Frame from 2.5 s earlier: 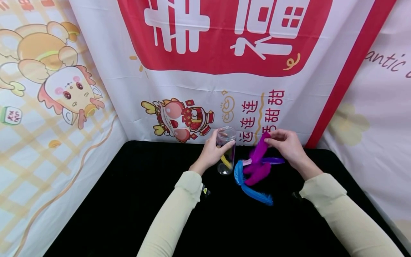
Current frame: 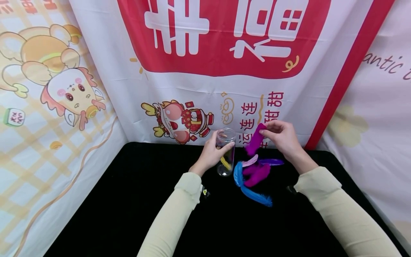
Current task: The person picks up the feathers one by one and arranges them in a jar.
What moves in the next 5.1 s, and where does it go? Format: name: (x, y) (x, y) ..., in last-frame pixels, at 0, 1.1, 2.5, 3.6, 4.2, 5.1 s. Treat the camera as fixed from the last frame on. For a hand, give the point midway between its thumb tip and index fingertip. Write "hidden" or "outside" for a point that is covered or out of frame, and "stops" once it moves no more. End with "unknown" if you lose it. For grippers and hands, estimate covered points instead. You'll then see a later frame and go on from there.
magenta feather: (255, 141) (253, 134) (250, 124) (244, 122) (241, 125) (235, 129)
right hand: (257, 129) (255, 123) (254, 114) (248, 113) (244, 117) (240, 123)

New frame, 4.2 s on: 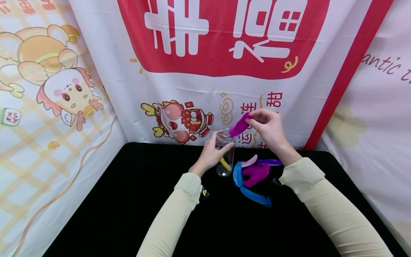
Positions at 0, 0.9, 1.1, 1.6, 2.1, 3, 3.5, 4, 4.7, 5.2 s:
magenta feather: (240, 126) (235, 130) (234, 130) (231, 131) (229, 133) (226, 138) (227, 140) (225, 163) stops
right hand: (243, 118) (239, 123) (238, 124) (234, 124) (231, 126) (226, 128) (226, 130) (225, 131) (228, 130) (234, 132)

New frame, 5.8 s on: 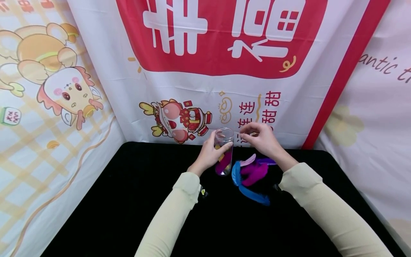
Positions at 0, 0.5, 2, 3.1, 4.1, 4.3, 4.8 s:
right hand: (236, 134) (240, 138) (253, 149) (259, 155) (263, 160) stops

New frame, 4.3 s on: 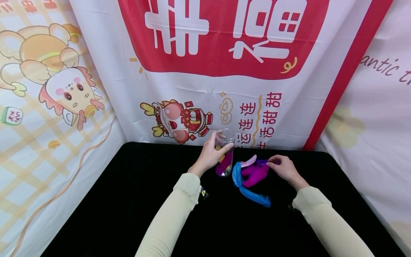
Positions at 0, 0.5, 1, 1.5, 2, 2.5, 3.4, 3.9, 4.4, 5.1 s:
wide magenta feather: (256, 176) (256, 176) (256, 176) (254, 177) (254, 177) (255, 175) (255, 175) (255, 175) (257, 176) (259, 186)
right hand: (264, 162) (264, 163) (263, 162) (260, 165) (259, 167) (262, 164) (261, 165) (257, 167) (260, 166) (262, 184)

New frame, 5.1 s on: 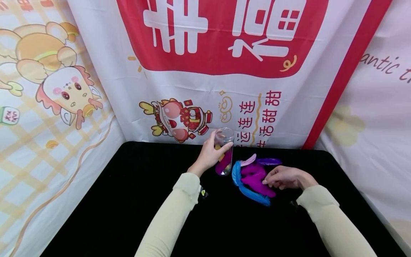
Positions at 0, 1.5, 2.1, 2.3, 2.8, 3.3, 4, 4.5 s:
wide magenta feather: (258, 185) (258, 185) (259, 180) (260, 177) (259, 170) (260, 160) (259, 146) (255, 139)
right hand: (262, 183) (252, 182) (254, 177) (256, 173) (259, 166) (260, 155) (259, 145) (256, 138)

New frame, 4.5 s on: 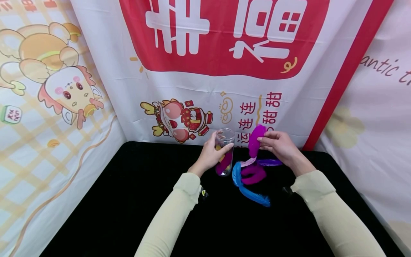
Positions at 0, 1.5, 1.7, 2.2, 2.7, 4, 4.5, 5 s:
wide magenta feather: (256, 140) (251, 127) (250, 126) (249, 125) (247, 123) (242, 118) (237, 119) (232, 122)
right hand: (257, 139) (251, 126) (251, 125) (250, 123) (248, 122) (242, 117) (237, 120) (233, 123)

